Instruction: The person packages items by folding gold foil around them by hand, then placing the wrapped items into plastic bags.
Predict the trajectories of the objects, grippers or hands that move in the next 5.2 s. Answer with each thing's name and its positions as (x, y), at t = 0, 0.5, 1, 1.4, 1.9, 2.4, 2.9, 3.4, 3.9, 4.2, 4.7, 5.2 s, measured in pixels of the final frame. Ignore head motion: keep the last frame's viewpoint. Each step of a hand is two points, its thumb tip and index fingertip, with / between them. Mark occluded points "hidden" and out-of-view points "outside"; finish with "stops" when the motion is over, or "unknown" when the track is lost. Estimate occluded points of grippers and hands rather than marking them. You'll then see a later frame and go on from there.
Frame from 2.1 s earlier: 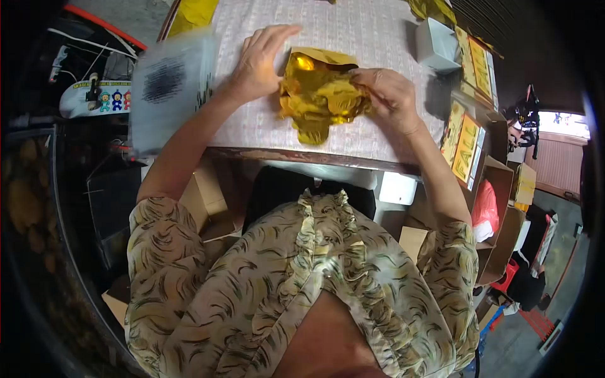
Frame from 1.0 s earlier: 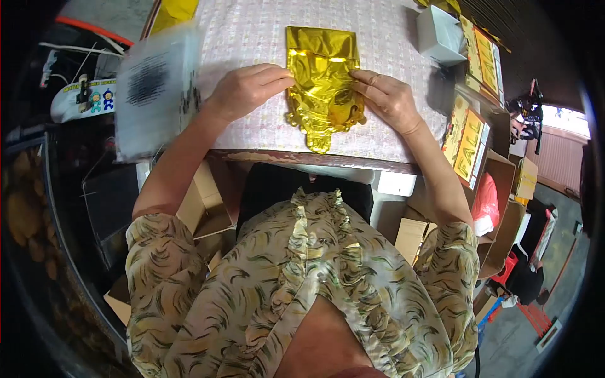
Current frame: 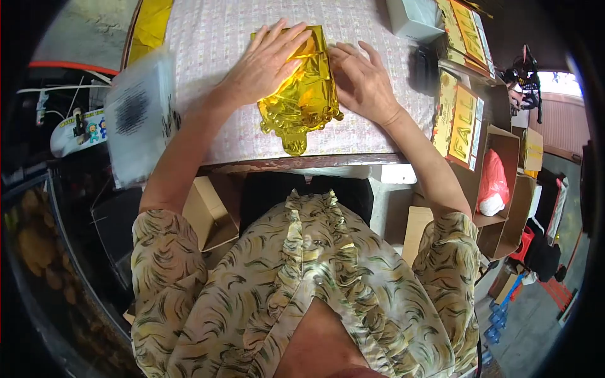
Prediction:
left hand: (297, 62)/(308, 35) (295, 62)/(308, 36) (298, 64)/(318, 47) (303, 70)/(324, 56) (304, 75)/(324, 58) (303, 40)/(310, 27) (328, 42)/(322, 27) (325, 44)/(319, 28) (326, 45)/(319, 27) (328, 40)/(319, 27) (265, 26)/(261, 19) (252, 96)/(262, 82)
right hand: (337, 82)/(333, 62) (337, 82)/(334, 61) (339, 105)/(322, 83) (341, 113)/(325, 103) (343, 88)/(326, 80) (342, 98)/(326, 90) (341, 103)/(326, 93) (282, 116)/(258, 86) (332, 82)/(315, 73) (341, 84)/(323, 77) stops

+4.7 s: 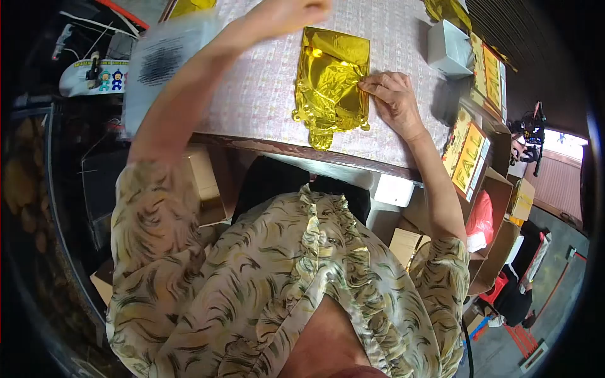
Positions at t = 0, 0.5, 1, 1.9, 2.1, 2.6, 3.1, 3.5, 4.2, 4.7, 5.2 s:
gold foil balloon: (333, 83) (333, 86) (334, 79) (334, 72) (334, 59) (334, 56) (336, 59) (335, 55) (331, 60) stops
left hand: (325, 22)/(322, 15) (295, 81)/(309, 71) (290, 81)/(311, 76) (297, 80)/(297, 73) (302, 78)/(296, 75) (304, 73)/(291, 74) (304, 71)/(292, 70) (304, 71)/(294, 68) (300, 71)/(294, 71) (316, 61)/(325, 35) (315, 80)/(328, 44)
right hand: (375, 95)/(362, 87) (376, 93)/(365, 85) (377, 94)/(366, 84) (369, 92)/(367, 82) (368, 88)/(368, 81) (363, 84)/(367, 86) (363, 86)/(369, 89) (315, 75)/(339, 39) (299, 84)/(326, 47) (298, 84)/(327, 47) (304, 89)/(340, 49)

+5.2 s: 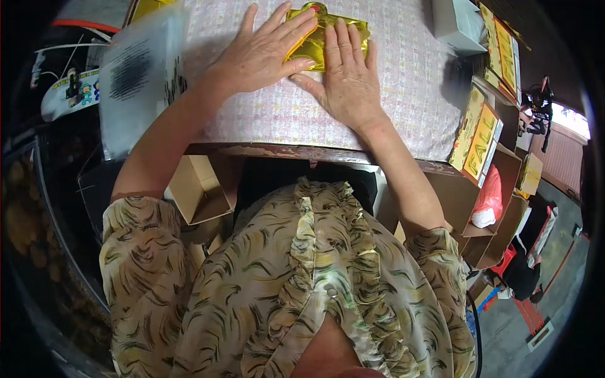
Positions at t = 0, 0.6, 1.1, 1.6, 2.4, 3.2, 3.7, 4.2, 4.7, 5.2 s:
gold foil balloon: (326, 42) (317, 40) (327, 42) (347, 28) (338, 48) (331, 46) (333, 40) stops
left hand: (305, 64)/(316, 21) (293, 64)/outside (314, 56)/(325, 23) (324, 32)/outside (319, 93)/(345, 68) (324, 94)/(324, 83) (325, 84)/(320, 74) (321, 66)/(312, 61) (317, 69)/(301, 60) (308, 84)/(317, 66)
right hand: (292, 79)/(331, 26) (306, 75)/(333, 29) (311, 78)/(346, 26) (354, 75)/(386, 37) (359, 84)/(360, 58) (360, 83)/(358, 73) (357, 84)/(359, 71) (354, 71)/(361, 66) (350, 76)/(352, 61) (350, 83)/(340, 65)

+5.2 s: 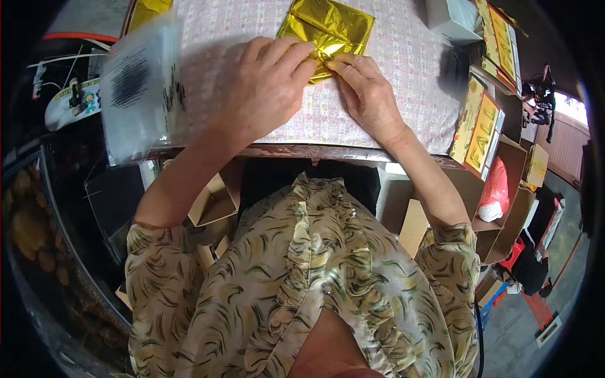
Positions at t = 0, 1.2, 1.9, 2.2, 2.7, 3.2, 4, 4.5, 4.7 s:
gold foil balloon: (323, 40) (312, 41) (316, 42) (319, 42) (323, 45) (327, 49) (314, 48) (323, 44) (323, 45)
left hand: (300, 83)/(307, 65) (286, 19)/outside (291, 63)/(272, 65) (291, 52)/(284, 31) (319, 60)/(330, 35) unknown
right hand: (342, 79)/(331, 62) (347, 76)/(350, 68) (353, 75)/(360, 67) (351, 77)/(352, 76) (349, 79)/(353, 75) (355, 84)/(362, 81) (299, 105)/(326, 54) (300, 107)/(329, 53) (300, 103)/(331, 48)

